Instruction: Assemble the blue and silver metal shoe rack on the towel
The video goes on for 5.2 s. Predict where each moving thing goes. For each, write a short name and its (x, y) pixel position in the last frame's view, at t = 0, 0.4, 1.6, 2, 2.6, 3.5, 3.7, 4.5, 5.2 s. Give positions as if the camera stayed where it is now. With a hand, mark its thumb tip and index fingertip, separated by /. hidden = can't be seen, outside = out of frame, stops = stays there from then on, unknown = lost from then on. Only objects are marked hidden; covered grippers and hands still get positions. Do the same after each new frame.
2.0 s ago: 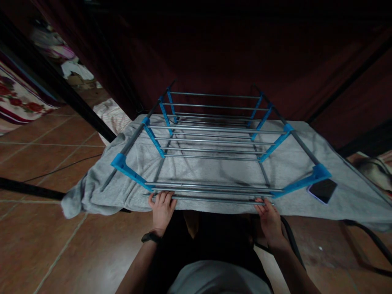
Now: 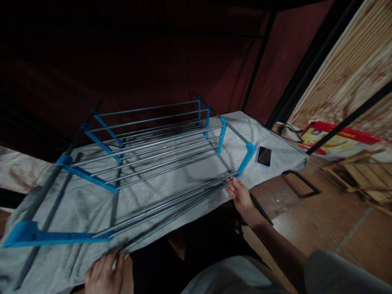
left hand: (122, 259)/(123, 250) (118, 261)/(117, 253) (139, 235)/(143, 229) (141, 234)/(145, 229) (142, 236)/(148, 228) (144, 235)/(148, 226) (144, 236)/(148, 227) (144, 236)/(145, 226) (142, 255)/(146, 243)
right hand: (234, 180)/(234, 181) (237, 176)/(236, 176) (234, 188)/(233, 185) (234, 187)/(233, 186) (233, 187)/(232, 186) (232, 186)/(233, 186) (232, 186)/(233, 186) (231, 185)/(232, 186) (239, 181)/(236, 184)

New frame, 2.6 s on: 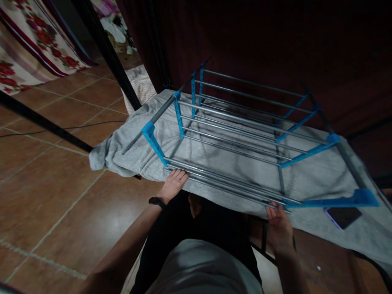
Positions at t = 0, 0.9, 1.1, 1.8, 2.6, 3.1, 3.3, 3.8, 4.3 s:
silver metal rod: (222, 189) (223, 187) (225, 189) (221, 186) (227, 194) (231, 196) (229, 197) (233, 196) (242, 189)
left hand: (185, 179)/(190, 177) (187, 179)/(190, 176) (186, 180)/(190, 176) (185, 180)/(189, 174) (183, 191)/(186, 186) (180, 192)/(187, 189) (183, 191)/(188, 189) (191, 195)/(196, 192) (192, 187)/(199, 187)
right hand: (279, 208)/(278, 205) (281, 206)/(280, 207) (282, 207)/(281, 207) (282, 205)/(280, 206) (303, 212)/(295, 211) (315, 205)/(310, 208) (305, 207)/(305, 213) (311, 204)/(311, 205) (327, 195)/(314, 195)

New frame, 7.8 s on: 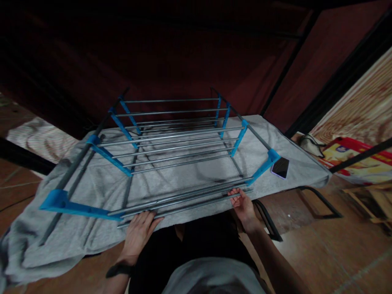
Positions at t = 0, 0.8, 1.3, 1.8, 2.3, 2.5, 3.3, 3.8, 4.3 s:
left hand: (160, 220)/(156, 218) (161, 219)/(158, 218) (161, 220)/(158, 219) (161, 220)/(159, 217) (160, 221)/(157, 218) (158, 221)/(156, 218) (137, 229)/(134, 224) (118, 224)/(117, 226) (105, 229)/(107, 228)

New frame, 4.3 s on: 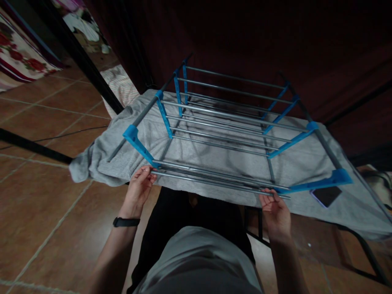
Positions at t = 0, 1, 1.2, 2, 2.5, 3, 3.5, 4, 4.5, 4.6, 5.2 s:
silver metal rod: (217, 184) (219, 180) (219, 180) (221, 179) stops
left hand: (151, 169)/(151, 169) (147, 164)/(149, 163) (147, 164)/(149, 162) (147, 164)/(148, 164) (147, 163)/(150, 165) (151, 162)/(153, 163) (150, 161)/(153, 163) (153, 161)/(156, 162) (153, 160)/(153, 164) (153, 160)/(153, 165) (152, 162)/(155, 162)
right hand: (273, 194)/(274, 193) (279, 192)/(280, 190) (280, 192)/(281, 190) (281, 189)/(281, 188) (280, 190)/(280, 187) (282, 190)/(281, 189) (280, 190)/(280, 188) (281, 189)/(280, 189) (282, 187)/(281, 188) (282, 187)/(281, 188) (284, 186)/(282, 184)

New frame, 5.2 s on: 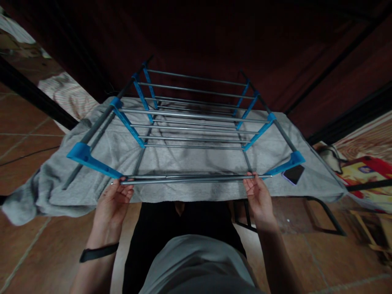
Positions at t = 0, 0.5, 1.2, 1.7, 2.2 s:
silver metal rod: (199, 180) (201, 178) (206, 176) (209, 172) (209, 172)
right hand: (256, 176)/(255, 175) (260, 172)/(259, 173) (266, 168)/(265, 168) (272, 163)/(270, 163) (274, 164)/(273, 163)

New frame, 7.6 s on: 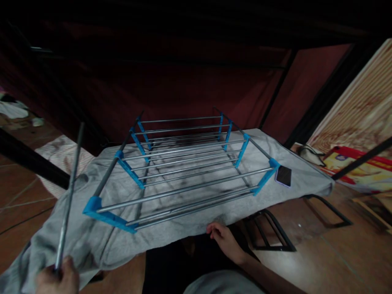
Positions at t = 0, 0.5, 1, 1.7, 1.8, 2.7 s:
silver metal rod: hidden hidden (202, 244) (203, 221) (203, 219) (203, 216)
right hand: (212, 230)/(208, 233) (201, 236)/(197, 231) (239, 221)/(237, 219) (243, 210)/(243, 209) (245, 211)/(246, 210) (250, 203)/(250, 202)

